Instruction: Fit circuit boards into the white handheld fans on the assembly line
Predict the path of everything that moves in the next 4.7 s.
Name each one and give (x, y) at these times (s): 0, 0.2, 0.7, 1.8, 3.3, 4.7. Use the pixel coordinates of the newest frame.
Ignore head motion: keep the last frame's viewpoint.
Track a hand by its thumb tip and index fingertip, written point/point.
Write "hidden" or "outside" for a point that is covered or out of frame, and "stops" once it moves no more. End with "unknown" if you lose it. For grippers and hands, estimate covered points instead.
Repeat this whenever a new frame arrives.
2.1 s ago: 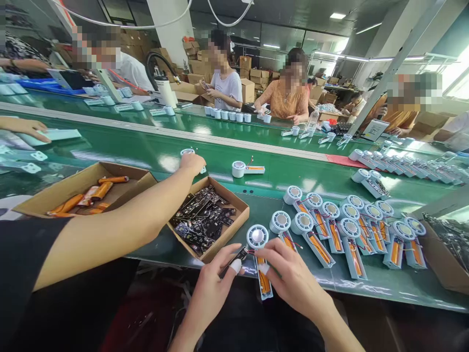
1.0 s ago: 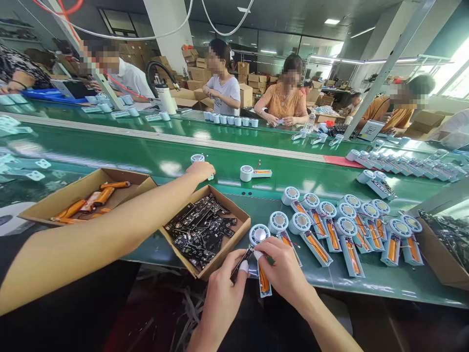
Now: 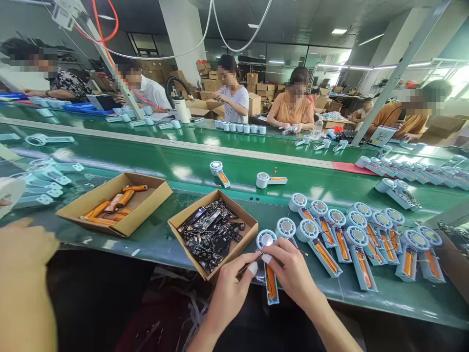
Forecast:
black circuit board: (247, 266) (265, 265) (281, 279) (282, 282) (271, 276) (284, 271)
left hand: (256, 265)/(265, 256) (260, 270)/(269, 262) (276, 263)/(275, 260) (273, 268)/(270, 255) (266, 257)/(266, 248) (274, 253)/(270, 243)
right hand: (268, 254)/(259, 258) (271, 255)/(270, 259) (271, 279)/(271, 274) (276, 264)/(280, 294) (277, 291)/(270, 255) (288, 287)/(284, 258)

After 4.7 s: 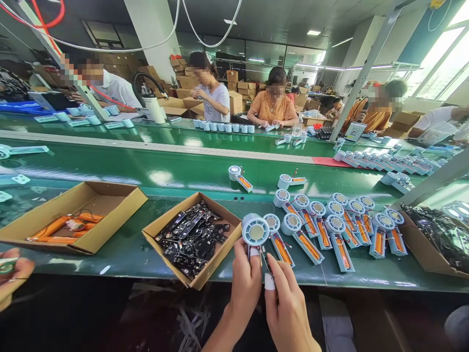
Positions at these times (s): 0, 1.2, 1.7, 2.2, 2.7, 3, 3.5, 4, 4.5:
white handheld fan: (255, 252) (259, 249) (256, 247) (258, 241) (259, 241) (250, 234) stops
black circuit board: (265, 264) (275, 265) (261, 264) (258, 254) (262, 251) (244, 245) stops
white handheld fan: (278, 238) (278, 238) (278, 238) (278, 238) (278, 238) (282, 238) (281, 241) (281, 248) (281, 251)
black circuit board: hidden hidden hidden hidden hidden hidden (245, 259) (249, 258) (255, 257)
left hand: (258, 248)/(254, 239) (261, 244)/(262, 235) (259, 245)/(254, 237) (253, 255)/(259, 245) (203, 215)/(210, 216) (206, 218)/(215, 216) (241, 235)/(247, 226) (250, 266)/(254, 254) (254, 279)/(259, 260)
right hand: (272, 278)/(267, 251) (281, 279)/(274, 252) (271, 271)/(261, 238) (260, 273)/(264, 241) (272, 255)/(268, 239) (290, 250)/(282, 239) (282, 244)/(271, 244) (280, 251)/(269, 249) (281, 253)/(271, 252)

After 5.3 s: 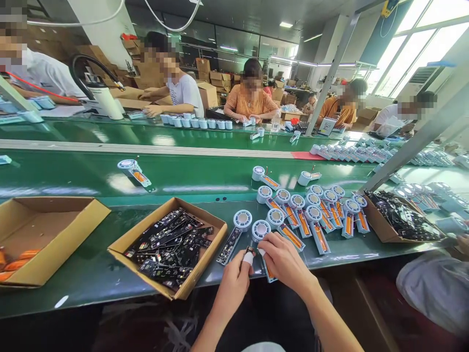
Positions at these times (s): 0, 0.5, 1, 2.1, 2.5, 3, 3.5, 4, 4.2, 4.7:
left hand: (251, 254)/(256, 264) (253, 257)/(255, 269) (254, 258)/(255, 270) (251, 259)/(252, 276) (246, 263)/(247, 254) (248, 257)/(251, 256) (248, 255)/(252, 261) (249, 265)/(251, 255) stops
right hand: (267, 250)/(258, 252) (264, 250)/(262, 256) (266, 251)/(261, 255) (275, 253)/(267, 253) (262, 243)/(259, 242) (260, 252)/(250, 252) (258, 255)/(250, 257) (262, 253)/(256, 258) stops

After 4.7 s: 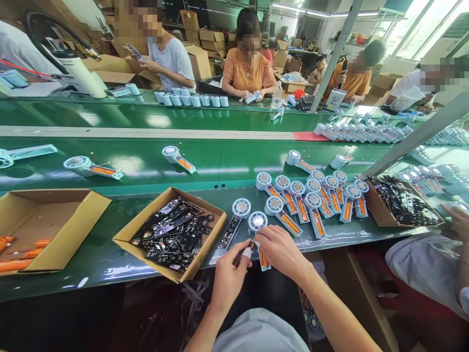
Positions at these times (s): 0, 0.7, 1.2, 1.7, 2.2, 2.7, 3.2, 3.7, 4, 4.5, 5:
white handheld fan: (262, 239) (261, 239) (260, 240) (259, 240) (257, 242) (257, 242) (261, 241) (261, 244) (257, 241) (252, 245) (257, 239)
black circuit board: (243, 252) (243, 249) (244, 247) (244, 248) (241, 254) (239, 253) (250, 248) (270, 259) (281, 244) (267, 255) (263, 250)
left hand: (248, 251)/(253, 242) (246, 250)/(253, 239) (244, 250)/(248, 235) (235, 260)/(255, 246) (243, 254)/(251, 244) (245, 251)/(253, 242) (249, 255)/(257, 243) (266, 248)/(264, 237) (260, 243)/(256, 235) (251, 241)/(255, 239) (254, 238)/(251, 231)
right hand: (259, 240)/(258, 246) (261, 240)/(255, 243) (274, 244)/(258, 237) (259, 240)/(255, 244) (258, 243)/(251, 244) (256, 242)/(247, 240) (256, 239)/(253, 242) (261, 252)/(262, 247) (274, 241)/(269, 238) (257, 253)/(266, 271) (265, 238)/(261, 248)

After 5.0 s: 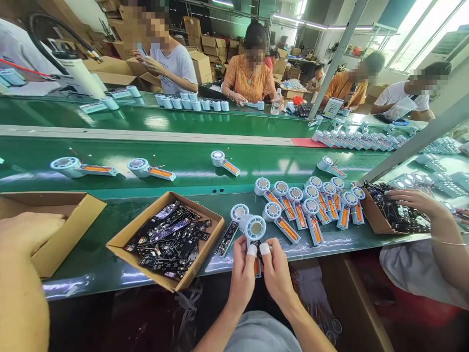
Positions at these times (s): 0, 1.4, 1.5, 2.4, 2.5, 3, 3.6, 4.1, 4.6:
white handheld fan: (232, 228) (232, 228) (232, 228) (234, 230) (235, 226) (281, 155) (292, 160) stops
black circuit board: (227, 239) (227, 239) (227, 239) (234, 235) (236, 229) (268, 195) (296, 165) stops
white handheld fan: (255, 245) (251, 239) (251, 238) (254, 228) (252, 222) (293, 156) (302, 160) stops
black circuit board: (262, 258) (255, 253) (254, 252) (254, 229) (252, 224) (278, 194) (304, 165) stops
white handheld fan: (224, 162) (224, 162) (224, 162) (224, 162) (224, 162) (224, 162) (234, 150) (206, 160) (258, 223)
white handheld fan: (150, 170) (150, 170) (150, 170) (150, 170) (150, 170) (150, 170) (150, 170) (159, 149) (230, 231)
left hand: (252, 245)/(249, 237) (245, 239)/(249, 232) (247, 239)/(251, 232) (235, 231)/(246, 240) (236, 235)/(246, 237) (243, 240)/(245, 229) (233, 218)/(237, 228) (234, 220)/(240, 222) (168, 224)/(174, 224)
right hand: (263, 245)/(259, 255) (254, 273)/(252, 241) (254, 270)/(254, 241) (247, 238)/(249, 233) (248, 235)/(245, 230) (281, 164)/(284, 160) (235, 164)/(237, 160) (198, 168)/(203, 162) (249, 233)/(248, 231)

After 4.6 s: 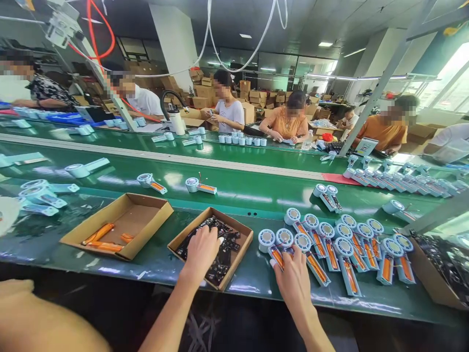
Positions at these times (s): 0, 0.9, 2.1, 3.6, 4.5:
white handheld fan: (273, 250) (269, 258) (266, 262) stops
left hand: (214, 237)/(217, 238) (259, 275)/(260, 272) unknown
right hand: (277, 262)/(276, 259) (270, 266)/(259, 265) (268, 273)/(261, 274) (272, 275)/(262, 273) (266, 269)/(258, 271)

